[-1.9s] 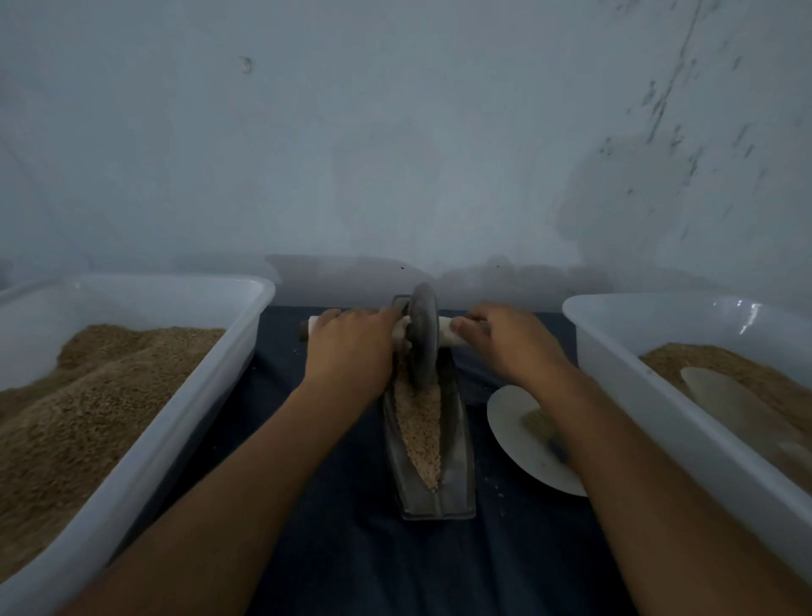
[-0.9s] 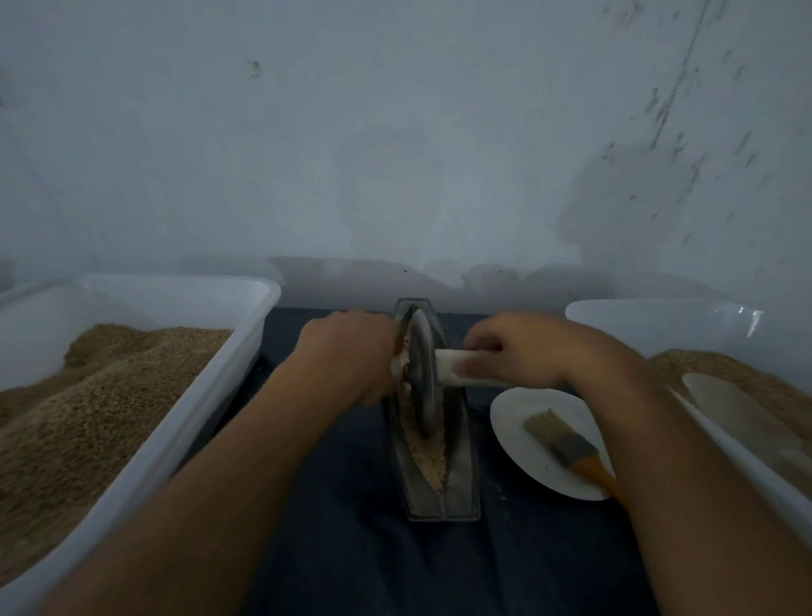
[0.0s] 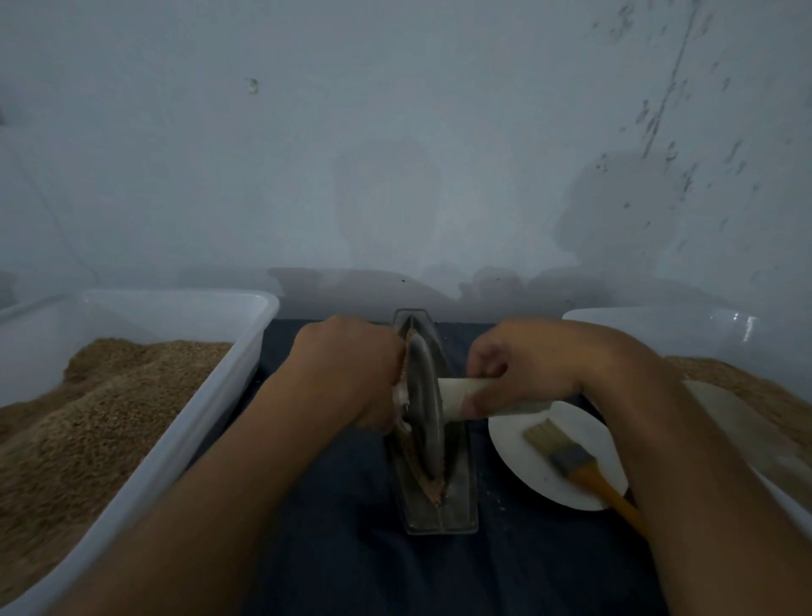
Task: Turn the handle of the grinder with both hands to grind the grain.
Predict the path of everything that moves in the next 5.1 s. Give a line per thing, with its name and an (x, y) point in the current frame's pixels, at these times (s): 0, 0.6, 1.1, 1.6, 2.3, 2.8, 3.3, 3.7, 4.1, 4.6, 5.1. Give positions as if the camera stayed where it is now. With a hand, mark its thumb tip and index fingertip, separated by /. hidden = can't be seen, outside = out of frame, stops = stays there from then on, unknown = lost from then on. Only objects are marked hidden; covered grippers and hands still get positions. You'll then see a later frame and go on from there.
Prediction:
metal grinding wheel with handles: (425, 400) (420, 347) (430, 381) (425, 375) (423, 346) (420, 338) (436, 354) (435, 369) (421, 388) (426, 393) (428, 365)
left hand: (396, 417)/(389, 376) (390, 354)/(396, 331) (404, 379)/(394, 363) (398, 365)/(386, 371) (393, 325)/(386, 328) (391, 317)/(387, 322) (404, 329)/(392, 328) (401, 343)/(389, 348) (395, 360)/(382, 363) (392, 363)/(376, 373) (389, 334)/(381, 344)
right hand: (462, 410)/(471, 390) (453, 333)/(456, 344) (464, 391)/(478, 390) (444, 388)/(454, 385) (442, 312)/(443, 323) (438, 305)/(433, 303) (450, 327)/(436, 328) (462, 342)/(460, 357) (452, 353)/(471, 375) (463, 361)/(479, 392) (453, 332)/(456, 345)

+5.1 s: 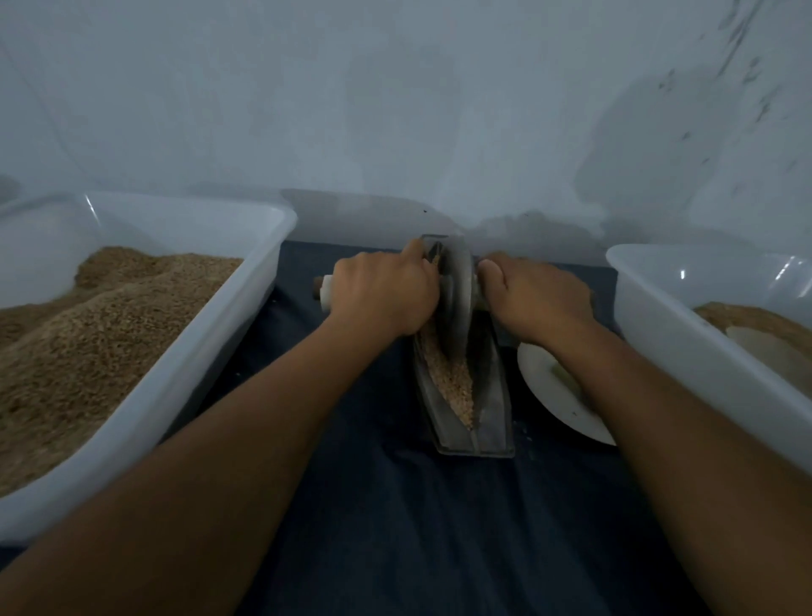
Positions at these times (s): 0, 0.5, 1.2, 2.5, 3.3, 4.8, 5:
metal grinding wheel with handles: (457, 292) (462, 270) (450, 268) (459, 304) (467, 292) (462, 295) (459, 283)
left hand: (418, 255)/(407, 267) (433, 238)/(423, 236) (420, 241)/(408, 257) (429, 270)/(415, 285) (439, 247)/(417, 258) (431, 252)/(415, 262) (432, 250)/(416, 253)
right hand: (487, 258)/(487, 274) (490, 248)/(487, 272) (473, 235)/(467, 253) (497, 272)/(500, 286) (498, 253)/(521, 304) (489, 260)/(502, 295) (484, 250)/(489, 273)

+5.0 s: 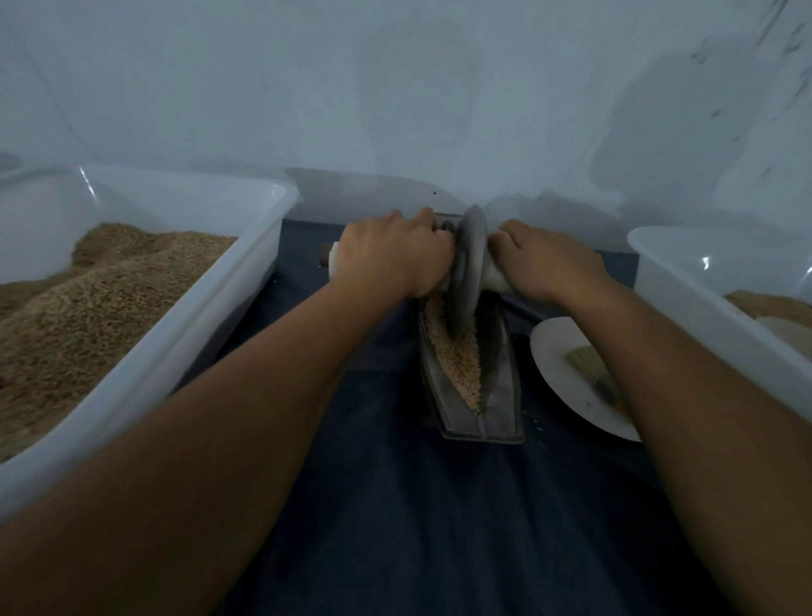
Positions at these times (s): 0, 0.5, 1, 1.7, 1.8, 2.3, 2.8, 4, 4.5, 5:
metal grinding wheel with handles: (468, 265) (469, 249) (473, 246) (471, 269) (472, 272) (462, 284) (469, 258) (468, 281) (470, 259) (471, 244)
left hand: (440, 229)/(424, 234) (440, 214)/(421, 213) (439, 218)/(425, 218) (442, 237)/(430, 242) (445, 237)/(432, 249) (426, 254)/(413, 264) (435, 239)/(422, 230) (430, 254)/(418, 253) (431, 248)/(418, 231) (437, 231)/(425, 229)
right hand: (496, 231)/(501, 255) (481, 232)/(490, 244) (490, 240)/(493, 249) (496, 234)/(511, 262) (498, 239)/(517, 265) (494, 244)/(516, 271) (495, 228)/(505, 252) (504, 251)/(508, 278) (495, 236)/(504, 255) (489, 223)/(495, 237)

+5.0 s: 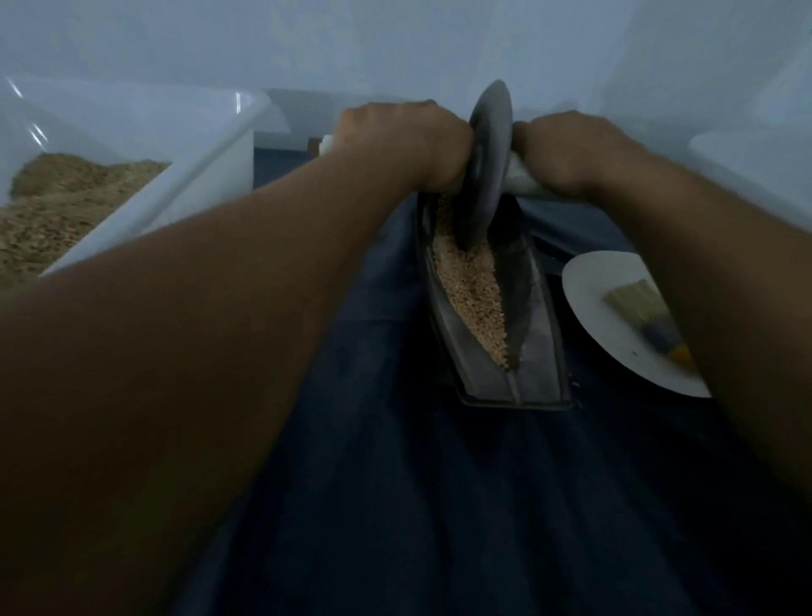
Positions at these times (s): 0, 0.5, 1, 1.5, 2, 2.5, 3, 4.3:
metal grinding wheel with handles: (487, 164) (489, 195) (492, 197) (487, 172) (484, 159) (496, 176) (475, 195) (463, 167)
left hand: (446, 145)/(430, 145) (448, 158)/(430, 160) (445, 165)/(429, 166) (448, 148)/(433, 149) (448, 147)/(434, 144) (457, 149)/(450, 149) (445, 148)/(429, 161) (441, 164)/(425, 165)
right hand: (511, 135)/(515, 157) (530, 164)/(538, 199) (531, 165)/(532, 203) (505, 149)/(514, 165) (502, 132)/(509, 148) (514, 168)/(522, 177) (528, 145)/(545, 199) (506, 118)/(537, 158)

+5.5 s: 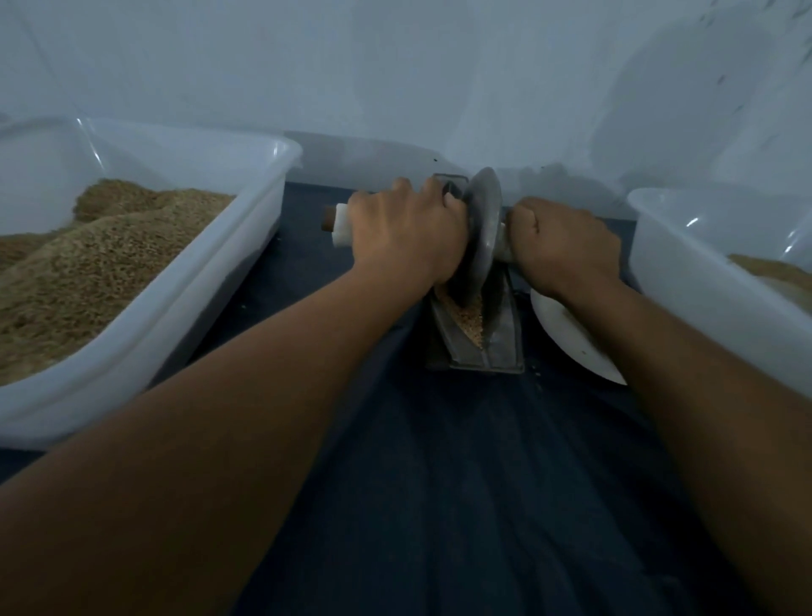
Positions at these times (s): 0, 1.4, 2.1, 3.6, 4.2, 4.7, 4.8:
left hand: (446, 194)/(429, 205) (449, 197)/(430, 212) (472, 198)/(450, 205) (456, 175)/(433, 193) (467, 197)/(435, 208) (456, 195)/(435, 205) (452, 190)/(430, 205)
right hand: (528, 208)/(529, 239) (517, 209)/(523, 245) (530, 242)/(543, 262) (511, 202)/(514, 226) (525, 213)/(526, 246) (519, 206)/(529, 243) (514, 199)/(525, 237)

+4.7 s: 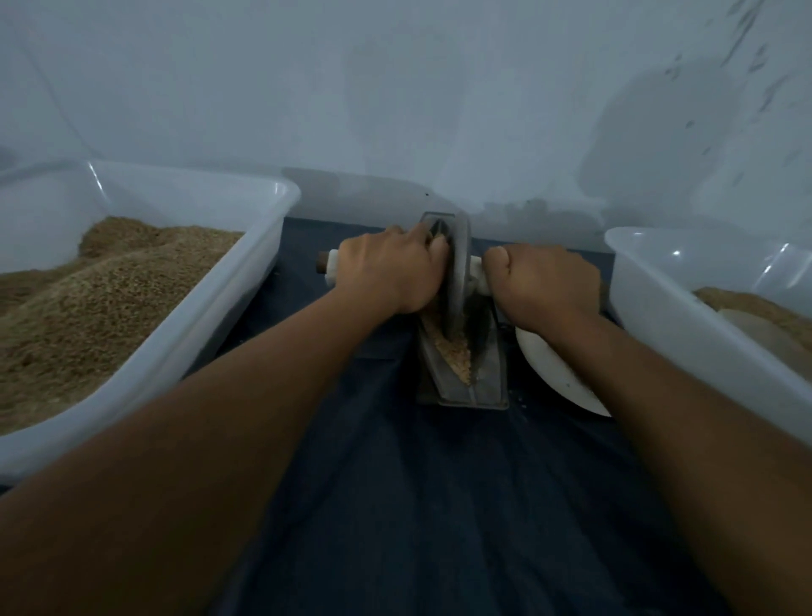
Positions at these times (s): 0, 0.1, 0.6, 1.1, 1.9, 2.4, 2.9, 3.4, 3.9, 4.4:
metal grinding wheel with handles: (458, 274) (458, 270) (453, 244) (455, 244) (470, 286) (454, 281) (453, 254) (452, 256) (457, 278) (458, 285)
left hand: (444, 236)/(425, 243) (440, 231)/(420, 243) (434, 211)/(416, 222) (436, 213)/(424, 222) (456, 247)/(426, 257) (436, 235)/(404, 248) (419, 225)/(401, 233) (423, 220)/(406, 243) (428, 236)/(397, 261) (431, 245)/(403, 267)
right hand: (503, 245)/(513, 280) (498, 239)/(509, 274) (481, 213)/(496, 241) (481, 218)/(497, 243) (513, 263)/(518, 295) (492, 242)/(504, 270) (475, 220)/(488, 244) (479, 221)/(490, 255) (492, 241)/(502, 275) (496, 251)/(508, 284)

